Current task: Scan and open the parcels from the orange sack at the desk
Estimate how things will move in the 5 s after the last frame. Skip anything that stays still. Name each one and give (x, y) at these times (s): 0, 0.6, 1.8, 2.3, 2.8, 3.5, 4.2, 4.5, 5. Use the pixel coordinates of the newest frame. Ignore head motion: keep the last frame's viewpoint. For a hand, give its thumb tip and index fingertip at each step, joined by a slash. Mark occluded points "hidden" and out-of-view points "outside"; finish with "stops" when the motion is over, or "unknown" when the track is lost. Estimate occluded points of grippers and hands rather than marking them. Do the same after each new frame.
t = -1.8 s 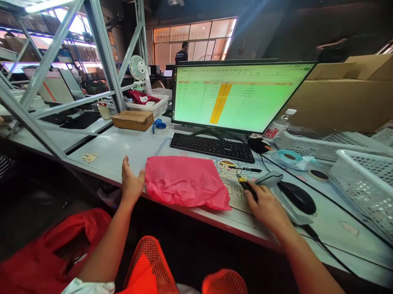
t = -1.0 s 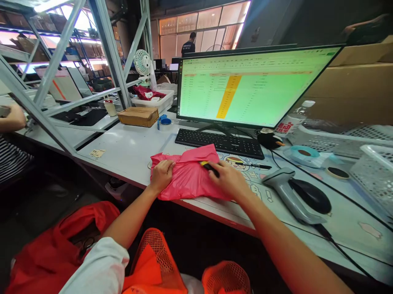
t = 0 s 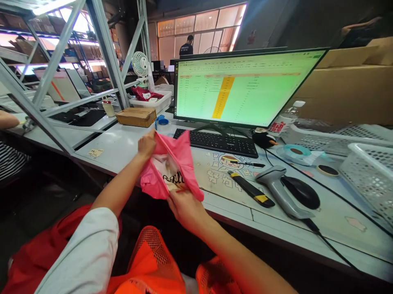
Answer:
pink plastic mailer bag: (172, 166) (176, 199) hidden hidden hidden hidden hidden hidden hidden
white and cream beauty pouch: (170, 174) (175, 181) (183, 196) (180, 181) (199, 138) (184, 182) (185, 192) (183, 196) (178, 195)
grey barcode scanner: (281, 191) (281, 191) (281, 191) (281, 191) (281, 191) (273, 180) (241, 162) (270, 180) (279, 177)
left hand: (151, 136)/(154, 135) (177, 159)/(177, 155) (159, 147)/(156, 148) (165, 156)/(162, 152) (173, 164)/(171, 156) (206, 182)/(203, 169) (203, 212)/(207, 207) (164, 159)/(160, 158) (157, 165)/(155, 168)
right hand: (169, 199)/(171, 203) (207, 185)/(200, 179) unknown

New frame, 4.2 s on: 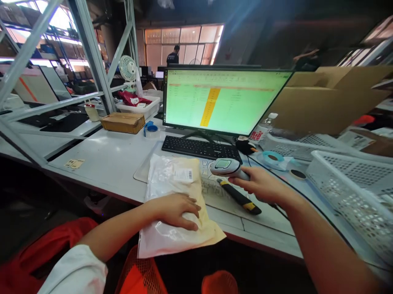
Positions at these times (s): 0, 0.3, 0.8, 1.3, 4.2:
white and cream beauty pouch: (177, 204) (175, 208) (170, 206) (168, 205) hidden
grey barcode scanner: (228, 169) (252, 184) (256, 181) stops
left hand: (197, 226)/(200, 219) (154, 169)/(150, 168) (147, 175)/(144, 179) (148, 174)/(146, 174) unknown
right hand: (228, 178)/(227, 176) (250, 188)/(257, 187) (219, 160)/(218, 155) (213, 153)/(212, 149) outside

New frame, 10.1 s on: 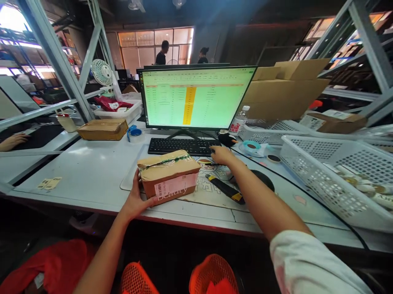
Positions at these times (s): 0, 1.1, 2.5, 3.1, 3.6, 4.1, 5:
black and yellow utility knife: (225, 188) (210, 182) (214, 189) (218, 193) (230, 230) (135, 187) (221, 193)
cardboard box with pink side: (170, 177) (143, 176) (161, 184) (162, 184) (162, 186) (160, 190) (162, 190)
left hand: (157, 198)/(137, 169) (138, 192)/(139, 163) (149, 203)/(139, 177) (149, 202)/(144, 184) (149, 201)/(144, 180) (151, 202)/(139, 173) (130, 188)/(125, 157)
right hand: (212, 155)/(210, 151) (210, 178)/(204, 169) (189, 167)/(194, 171) (191, 170)/(195, 176) (201, 197)/(204, 202) (157, 187)/(144, 174) (212, 194)/(205, 185)

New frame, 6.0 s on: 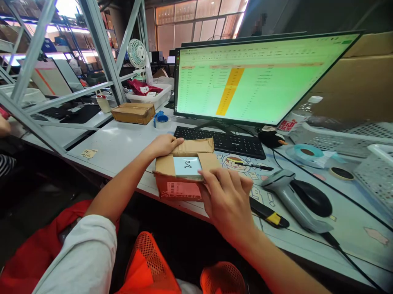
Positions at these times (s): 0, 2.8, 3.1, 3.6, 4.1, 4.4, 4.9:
grey barcode scanner: (294, 199) (325, 207) (279, 187) (253, 205) (279, 175) (281, 178) (285, 184)
left hand: (185, 139)/(172, 150) (211, 174)/(205, 162) (182, 178)/(173, 164) stops
right hand: (204, 180)/(199, 170) (306, 208)/(311, 192) (269, 190)/(288, 183) (255, 220)/(252, 211) (272, 182)/(284, 183) (264, 158)/(268, 151) (222, 147)/(226, 144)

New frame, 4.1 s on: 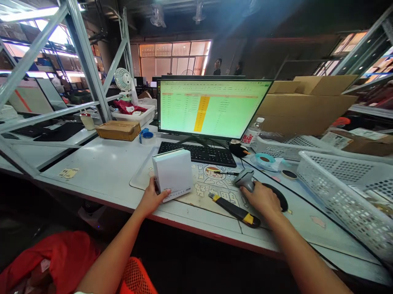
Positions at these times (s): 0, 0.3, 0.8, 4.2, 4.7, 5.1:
grey barcode scanner: (246, 180) (247, 182) (250, 187) stops
taped brown box with white label: hidden hidden hidden (6, 292) (71, 191) (189, 173)
left hand: (169, 189)/(161, 179) (168, 189)/(161, 179) (169, 189)/(162, 178) (10, 288)/outside (69, 213)/(14, 201) (184, 184)/(162, 160)
right hand: (243, 187)/(252, 187) (234, 167)/(236, 161) (201, 159)/(204, 157) unknown

